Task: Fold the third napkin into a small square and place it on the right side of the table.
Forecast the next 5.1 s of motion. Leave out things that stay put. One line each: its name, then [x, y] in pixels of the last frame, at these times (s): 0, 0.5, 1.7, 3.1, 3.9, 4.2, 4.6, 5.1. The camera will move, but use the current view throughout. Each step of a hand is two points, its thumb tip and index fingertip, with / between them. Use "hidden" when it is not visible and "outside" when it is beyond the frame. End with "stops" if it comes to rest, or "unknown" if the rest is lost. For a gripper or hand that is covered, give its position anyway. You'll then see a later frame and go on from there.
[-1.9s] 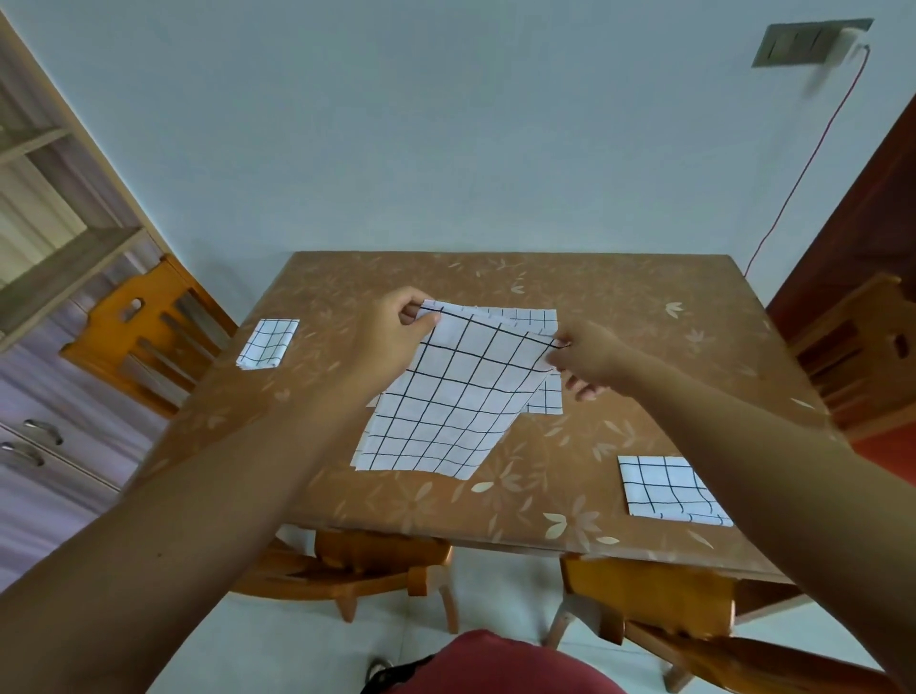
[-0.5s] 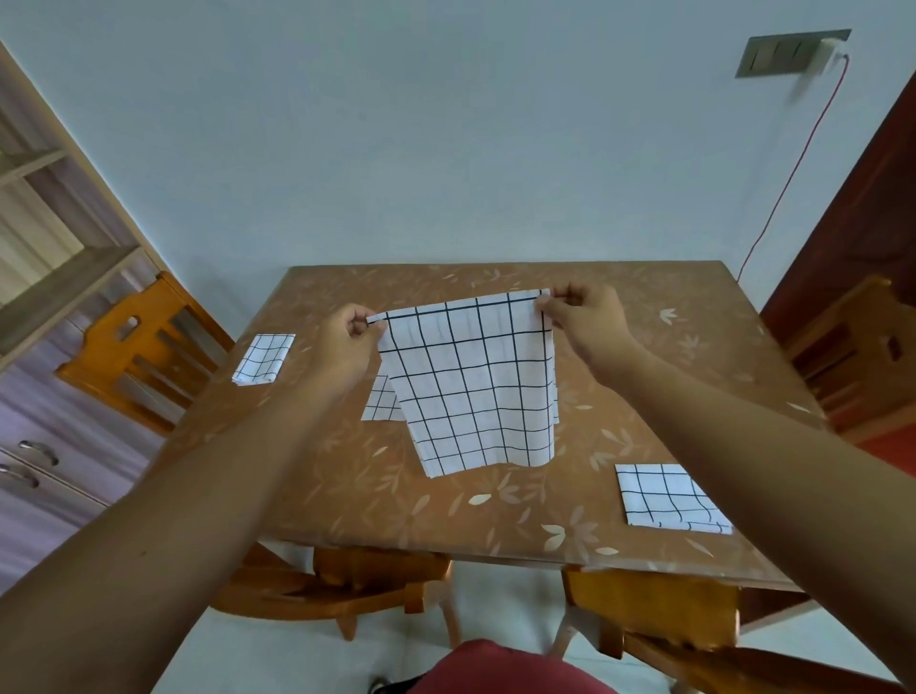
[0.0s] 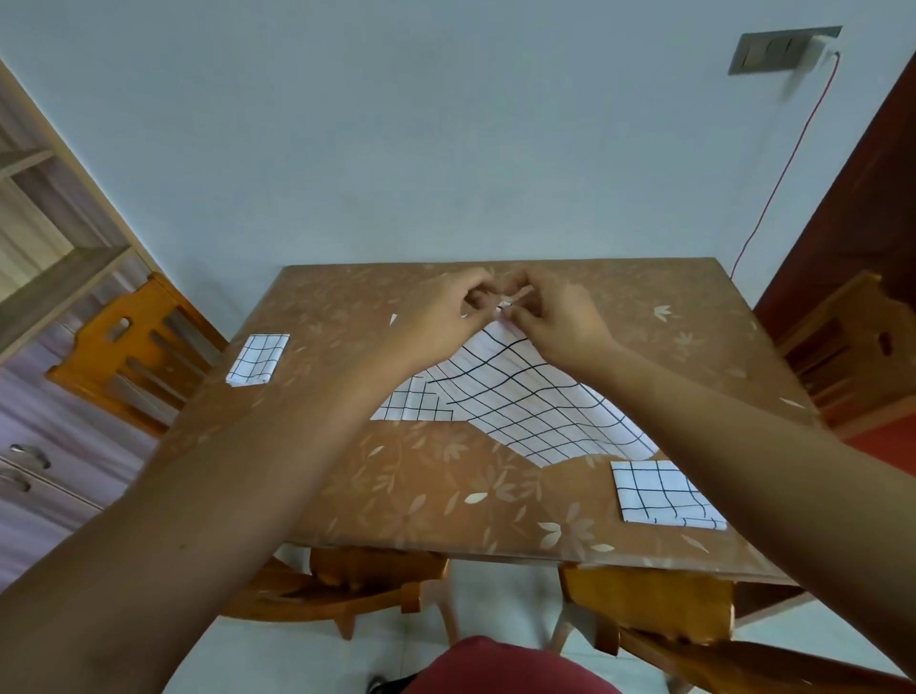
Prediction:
white napkin with black grid: [522, 393] [520, 408] [449, 360] [476, 378] [467, 423] [454, 426] [417, 414] [355, 359]
left hand: [495, 311]/[500, 295] [504, 305]/[505, 308] [307, 282]/[312, 283] [400, 305]/[408, 295] [488, 356]/[481, 348] [480, 361]/[470, 355] [408, 334]/[407, 347] [308, 285]/[313, 297]
right hand: [509, 308]/[507, 299] [509, 310]/[522, 288] [556, 290]/[563, 297] [584, 339]/[575, 317] [505, 341]/[486, 352] [493, 345]/[473, 355] [496, 369]/[479, 355] [412, 315]/[406, 315]

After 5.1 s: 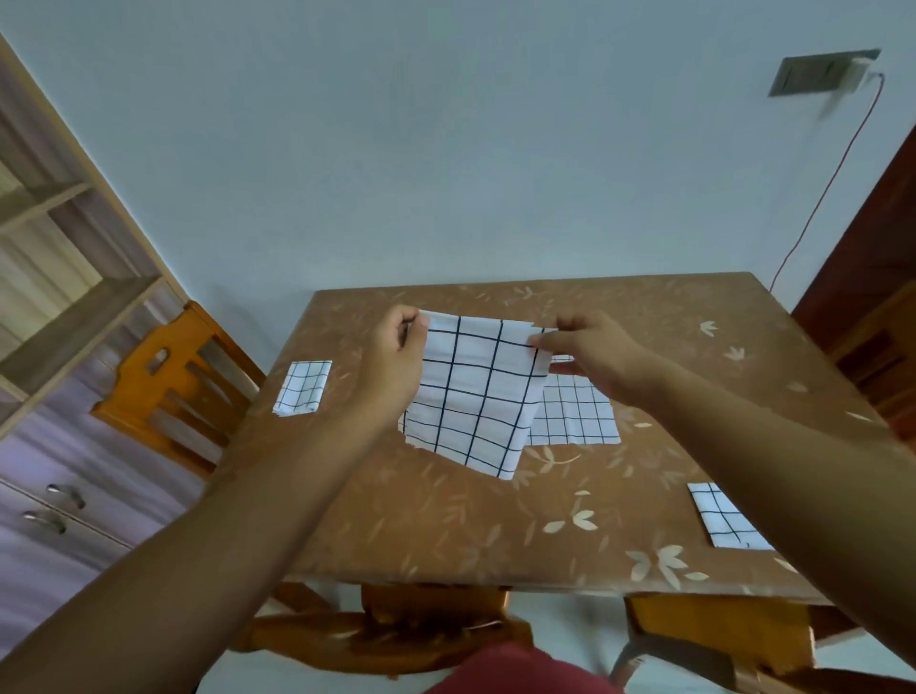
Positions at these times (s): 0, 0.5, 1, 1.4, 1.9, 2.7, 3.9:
white napkin with black grid: [475, 391] [453, 400] [442, 385] [445, 408] [443, 388] [416, 408] [458, 390]
left hand: [423, 316]/[429, 328] [413, 330]/[416, 311] [412, 329]/[418, 323] [401, 324]/[409, 326] [386, 304]/[395, 310] [401, 296]/[396, 305] [420, 364]/[425, 367]
right hand: [531, 344]/[532, 344] [510, 351]/[516, 354] [513, 364]/[517, 368] [510, 357]/[516, 339] [500, 344]/[484, 344] [480, 389]/[496, 410] [477, 365]/[475, 354]

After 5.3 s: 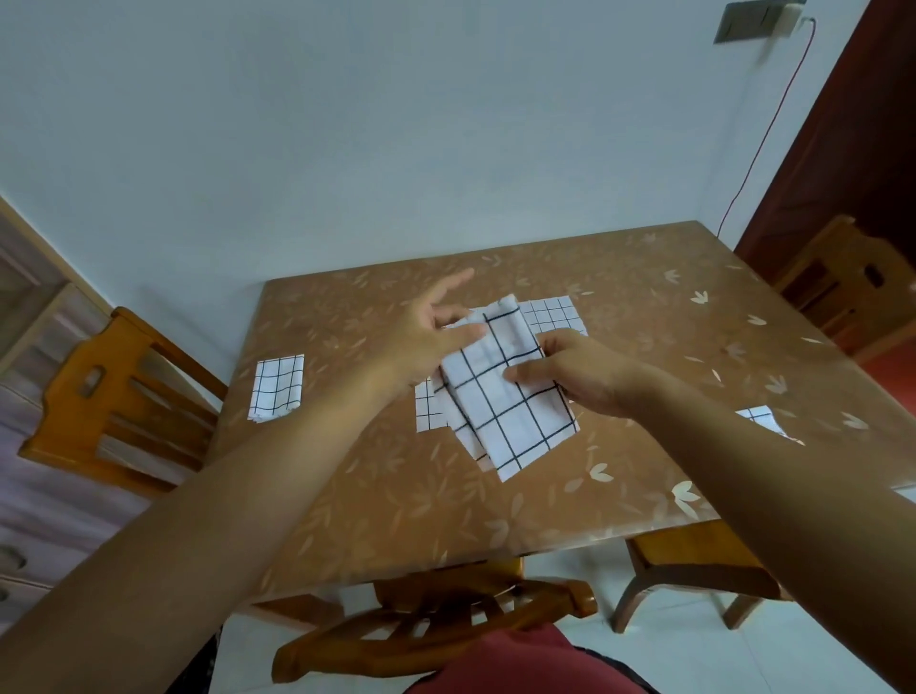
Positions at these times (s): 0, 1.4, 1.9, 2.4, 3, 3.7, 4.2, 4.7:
white napkin with black grid: [504, 389] [527, 344] [570, 372] [704, 459] outside outside outside outside
left hand: [488, 328]/[476, 273] [493, 348]/[496, 367] [533, 367]/[528, 379] [678, 417]/[671, 425] outside outside outside outside
right hand: [509, 374]/[500, 375] [547, 350]/[544, 349] [594, 342]/[578, 342] [739, 431]/[721, 426] outside outside outside outside

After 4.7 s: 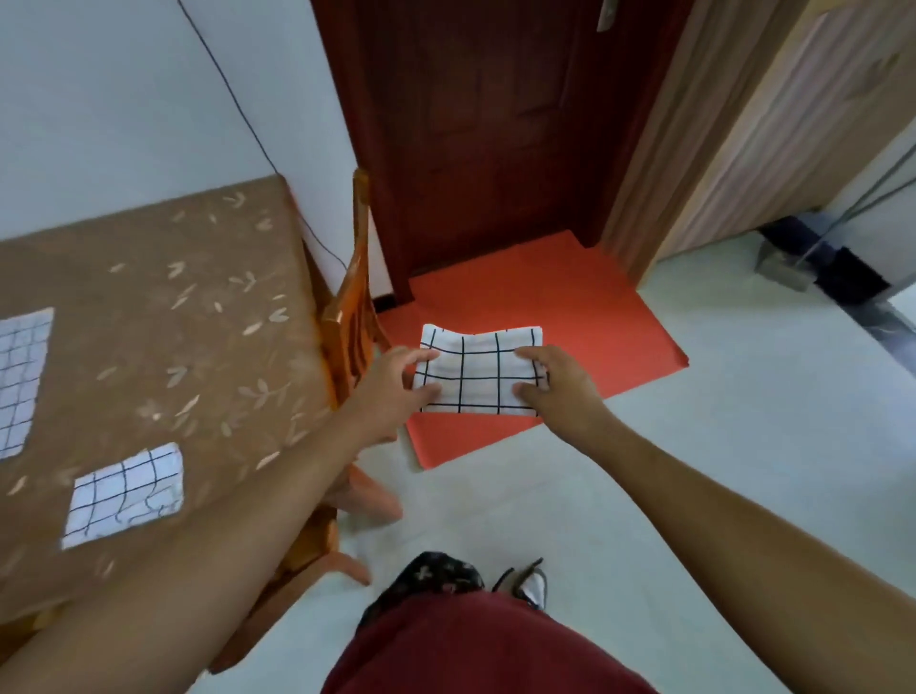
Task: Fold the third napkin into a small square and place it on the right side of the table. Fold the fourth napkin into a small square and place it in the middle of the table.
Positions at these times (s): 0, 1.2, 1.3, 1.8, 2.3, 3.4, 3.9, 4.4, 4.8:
white napkin with black grid: [479, 371] [250, 255] [245, 261] [253, 275] [257, 279] [265, 289] [255, 278] [268, 268] [268, 268]
left hand: [441, 382]/[438, 347] [233, 290]/[230, 285] [239, 297]/[234, 292] [273, 307]/[261, 309] [272, 304]/[246, 317] [283, 296]/[247, 313] [268, 329]/[243, 349] [294, 386]/[281, 421] [422, 510]/[417, 557]
right hand: [518, 385]/[519, 350] [270, 228]/[252, 229] [260, 237]/[243, 240] [258, 256]/[238, 264] [269, 264]/[244, 267] [283, 281]/[251, 285] [262, 283]/[236, 294] [256, 328]/[235, 349] [368, 443]/[342, 460]

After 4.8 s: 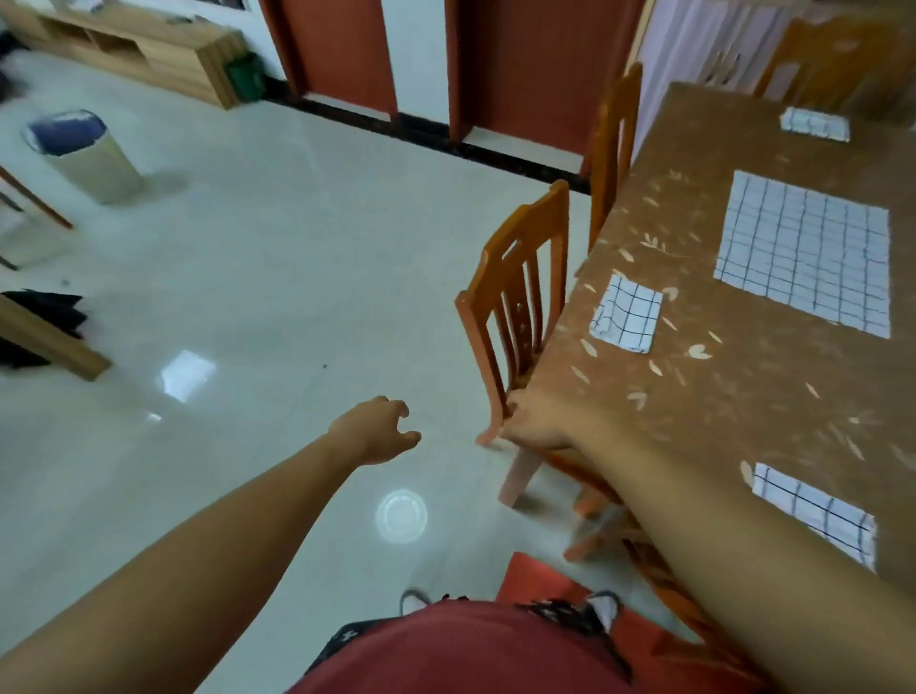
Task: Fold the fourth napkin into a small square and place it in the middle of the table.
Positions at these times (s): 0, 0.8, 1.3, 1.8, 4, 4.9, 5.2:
left hand: [418, 432]/[402, 410] [231, 380]/[219, 372] [278, 245]/[268, 243] [362, 169]/[361, 167] [702, 129]/[712, 142] [733, 202]/[779, 206] [732, 210]/[776, 212]
right hand: [493, 431]/[507, 414] [313, 355]/[330, 338] [344, 234]/[358, 230] [418, 177]/[439, 179] [701, 163]/[713, 183] [730, 234]/[772, 247] [737, 237]/[766, 252]

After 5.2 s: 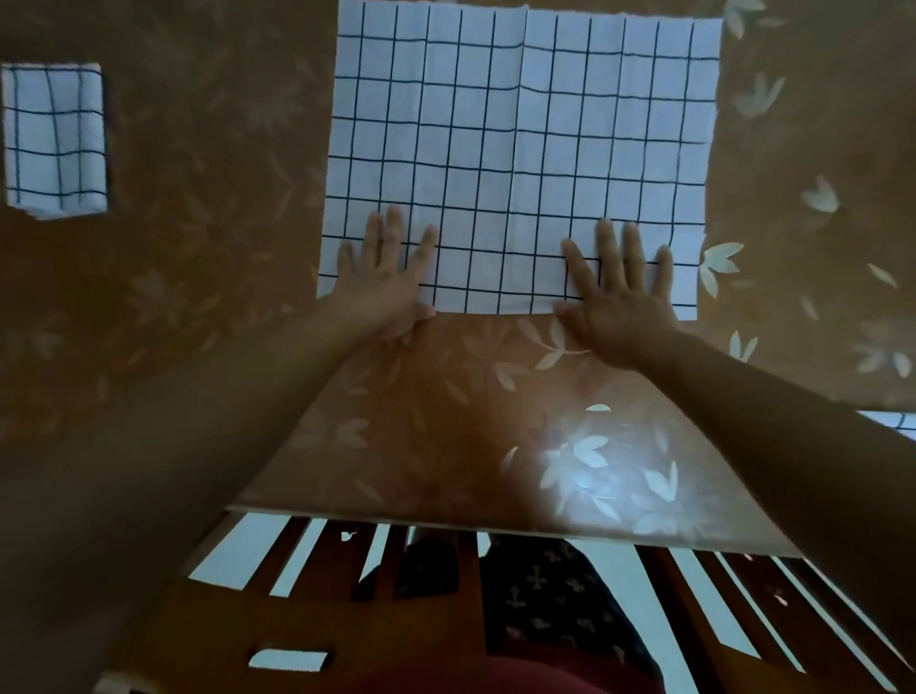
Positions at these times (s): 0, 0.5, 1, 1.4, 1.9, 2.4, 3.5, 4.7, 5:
white napkin with thin black grid: [515, 160] [519, 167] [496, 226] [454, 323] [369, 363] [318, 418] [325, 500] [306, 508] [276, 562]
left hand: [432, 304]/[426, 223] [395, 312]/[403, 290] [400, 318]/[394, 306] [308, 404]/[321, 364] outside outside outside outside outside
right hand: [557, 297]/[572, 239] [588, 304]/[595, 287] [612, 314]/[618, 295] [617, 394]/[629, 373] [791, 459]/[790, 431] unknown

